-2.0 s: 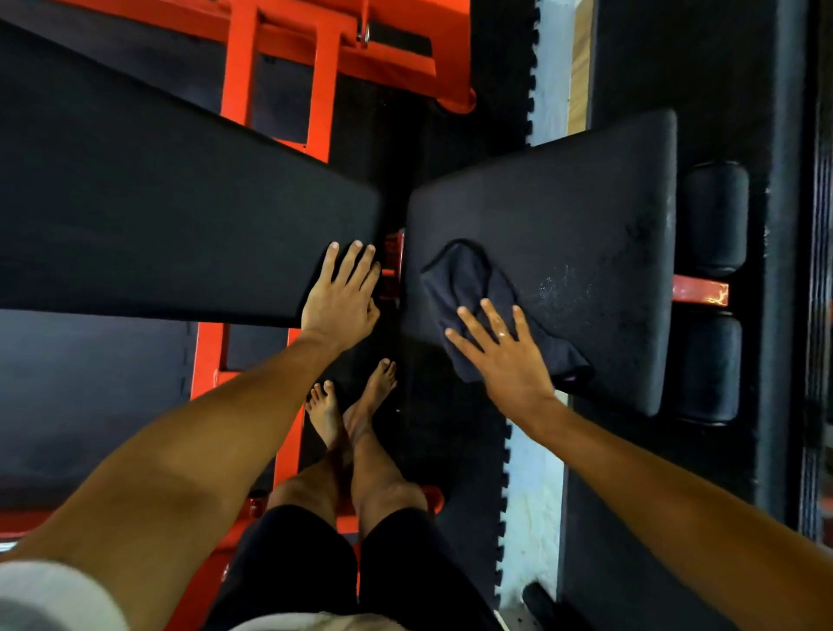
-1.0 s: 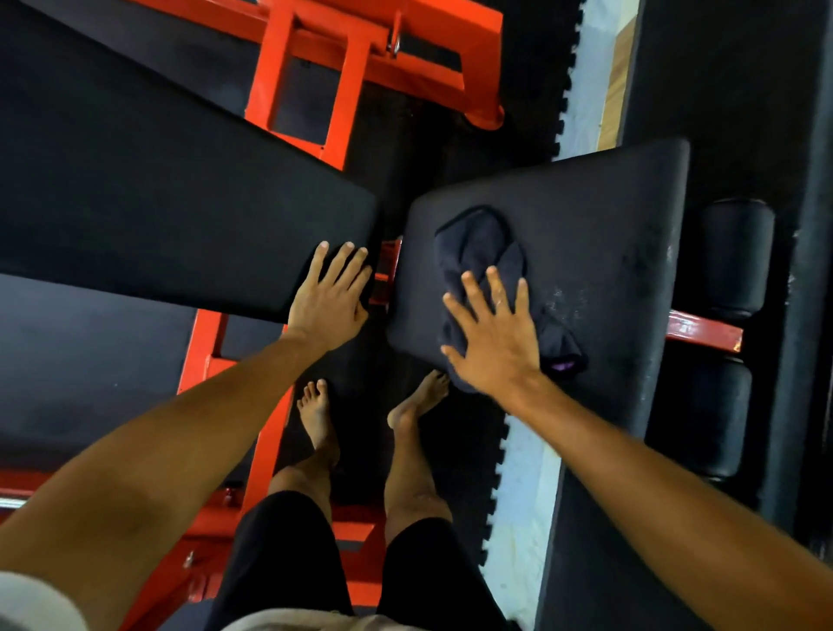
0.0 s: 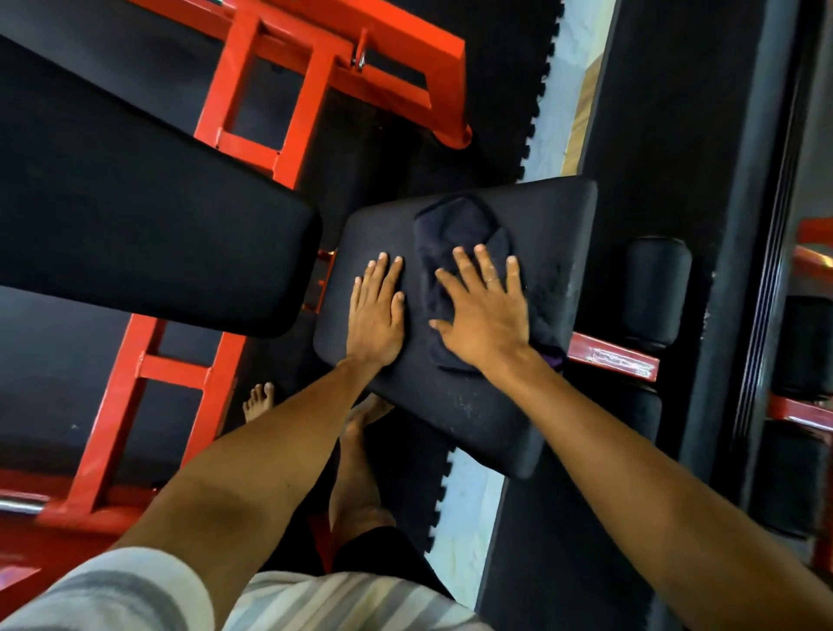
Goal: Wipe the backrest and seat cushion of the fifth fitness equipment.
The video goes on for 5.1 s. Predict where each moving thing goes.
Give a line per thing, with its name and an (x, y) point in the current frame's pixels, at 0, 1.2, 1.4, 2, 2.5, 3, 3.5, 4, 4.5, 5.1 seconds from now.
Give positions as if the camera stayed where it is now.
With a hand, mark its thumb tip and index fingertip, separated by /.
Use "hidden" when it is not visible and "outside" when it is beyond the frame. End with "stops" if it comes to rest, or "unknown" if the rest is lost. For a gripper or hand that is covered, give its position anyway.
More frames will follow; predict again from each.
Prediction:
dark navy and purple cleaning cloth: (471, 280) (487, 268) (533, 252) (544, 225) (557, 227) (565, 218) (565, 221) (574, 282) (567, 276) (563, 316)
left hand: (395, 293)/(393, 261) (419, 289)/(421, 253) (444, 267)/(437, 232) (445, 267)/(439, 230) (481, 233)/(493, 195) (511, 203)/(517, 178) (514, 203)/(521, 179) (512, 208)/(514, 184) stops
right hand: (432, 316)/(444, 262) (445, 293)/(454, 244) (485, 279)/(514, 228) (496, 232)/(524, 187) (512, 243)/(544, 195) (576, 170)/(591, 188) (562, 187)/(598, 205) (523, 276)/(595, 271) (567, 237)/(585, 264) (580, 265)/(575, 296)

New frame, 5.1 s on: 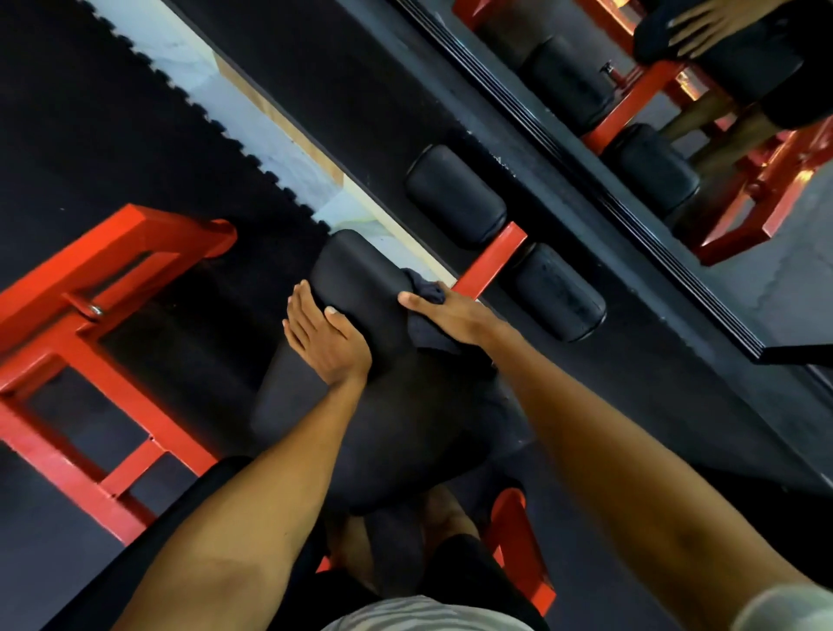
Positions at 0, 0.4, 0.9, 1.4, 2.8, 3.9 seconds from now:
dark navy and purple cleaning cloth: (436, 323) (481, 373) (478, 361) (496, 387) (516, 437) (500, 416)
left hand: (324, 310)/(304, 289) (351, 320)/(325, 287) (426, 313)/(422, 295) (468, 334)/(458, 325) (490, 351)/(479, 344) (437, 330)/(439, 304)
right hand: (402, 296)/(425, 290) (450, 368)/(483, 333) (453, 344)/(476, 325) (480, 363)/(499, 353) (471, 419)/(526, 408) (458, 428)/(468, 393)

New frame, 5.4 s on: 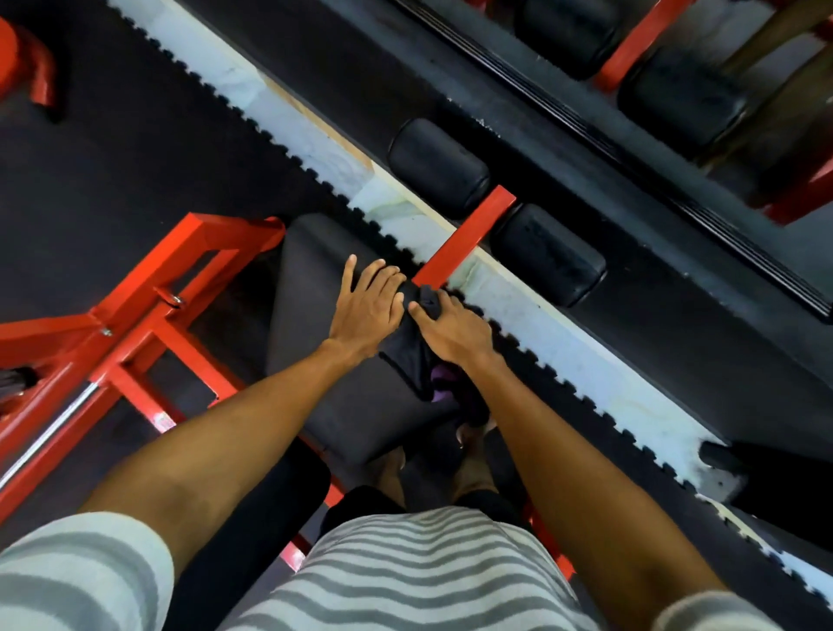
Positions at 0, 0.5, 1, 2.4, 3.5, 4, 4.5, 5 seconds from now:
dark navy and purple cleaning cloth: (423, 349) (463, 353) (549, 303) (538, 240) (543, 236) (541, 241) (572, 266) (570, 263)
left hand: (394, 293)/(390, 278) (413, 288)/(414, 286) (496, 275)/(493, 270) (500, 247)/(513, 269) (491, 252)/(514, 264) (500, 259)/(505, 286) (501, 280)/(511, 297) (497, 291)/(512, 300)
right hand: (408, 302)/(429, 289) (454, 309)/(467, 309) (553, 258)/(574, 262) (533, 243)/(526, 208) (546, 262)/(528, 230) (538, 257)/(514, 231) (591, 302)/(564, 274) (582, 284)/(559, 261)

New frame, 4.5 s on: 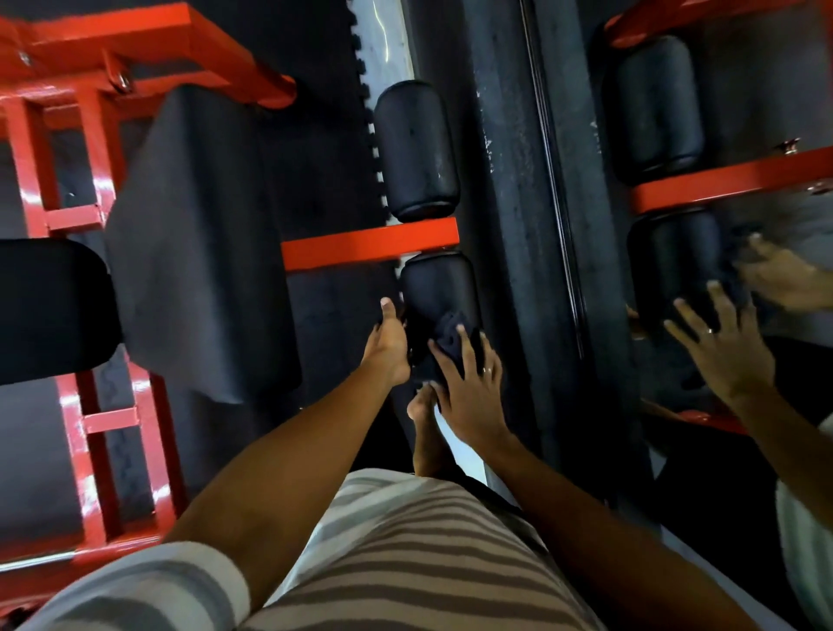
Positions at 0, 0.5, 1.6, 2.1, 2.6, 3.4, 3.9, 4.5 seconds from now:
dark navy and purple cleaning cloth: (449, 345) (445, 341) (450, 297) (452, 328) (452, 347) (441, 280) (421, 184) (418, 121)
left hand: (392, 305)/(406, 325) (386, 311)/(407, 328) (406, 302)/(412, 323) (400, 307)/(421, 329) (389, 308)/(418, 334) (369, 251)/(399, 263) (368, 158)/(403, 173) (371, 153)/(406, 163)
right hand: (436, 388)/(436, 346) (437, 367)/(438, 331) (438, 319)/(434, 282) (430, 344)/(428, 302) (442, 378)/(445, 323) (436, 289)/(449, 237) (407, 212)/(437, 174) (412, 119)/(431, 92)

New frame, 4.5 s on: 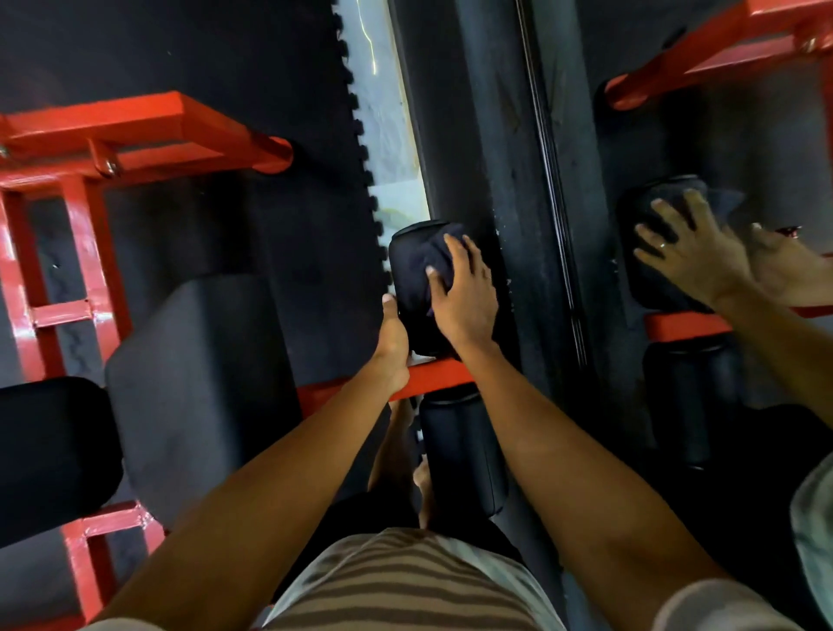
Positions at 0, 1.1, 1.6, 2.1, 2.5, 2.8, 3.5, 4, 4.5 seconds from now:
dark navy and purple cleaning cloth: (440, 271) (422, 250) (454, 327) (467, 310) (449, 271) (465, 297) (468, 296) (439, 255) (460, 317)
left hand: (391, 299)/(427, 309) (384, 277)/(425, 296) (380, 279)/(423, 299) (373, 283)/(415, 300) (389, 284)/(422, 300) (377, 285)/(417, 303) (375, 290)/(418, 304) (382, 289)/(413, 301) (400, 291)/(410, 301)
right hand: (435, 271)/(453, 240) (414, 275)/(415, 232) (437, 349)/(455, 304) (459, 292)/(481, 275) (439, 274)/(462, 240) (454, 283)/(479, 263) (458, 278)/(481, 262) (424, 266)/(439, 226) (440, 346)/(455, 299)

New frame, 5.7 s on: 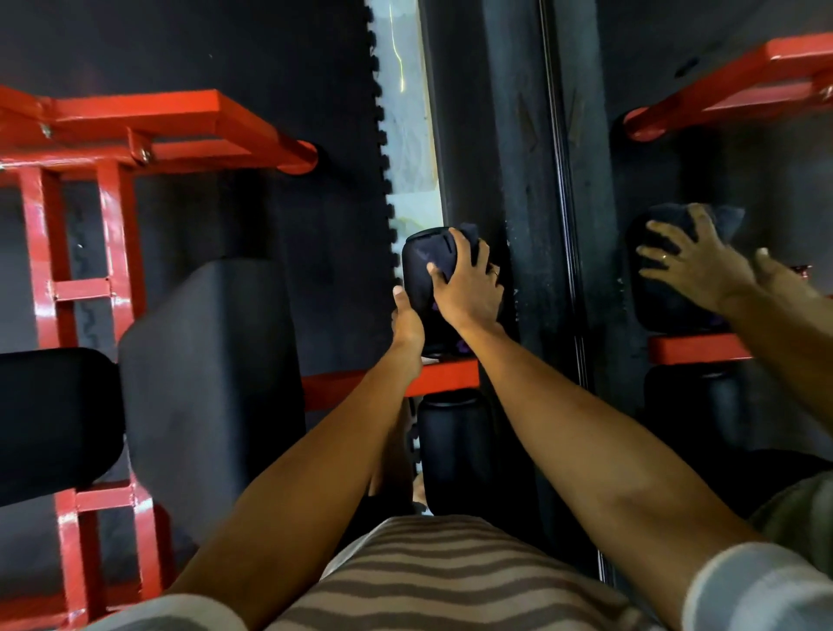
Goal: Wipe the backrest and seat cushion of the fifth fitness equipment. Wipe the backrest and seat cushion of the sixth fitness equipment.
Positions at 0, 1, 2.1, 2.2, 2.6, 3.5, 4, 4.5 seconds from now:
dark navy and purple cleaning cloth: (449, 260) (410, 432) outside outside outside outside outside hidden
left hand: (396, 282)/(407, 310) (311, 433)/(332, 420) outside outside outside outside outside unknown
right hand: (431, 268)/(455, 233) (386, 442)/(397, 376) outside outside outside outside outside unknown

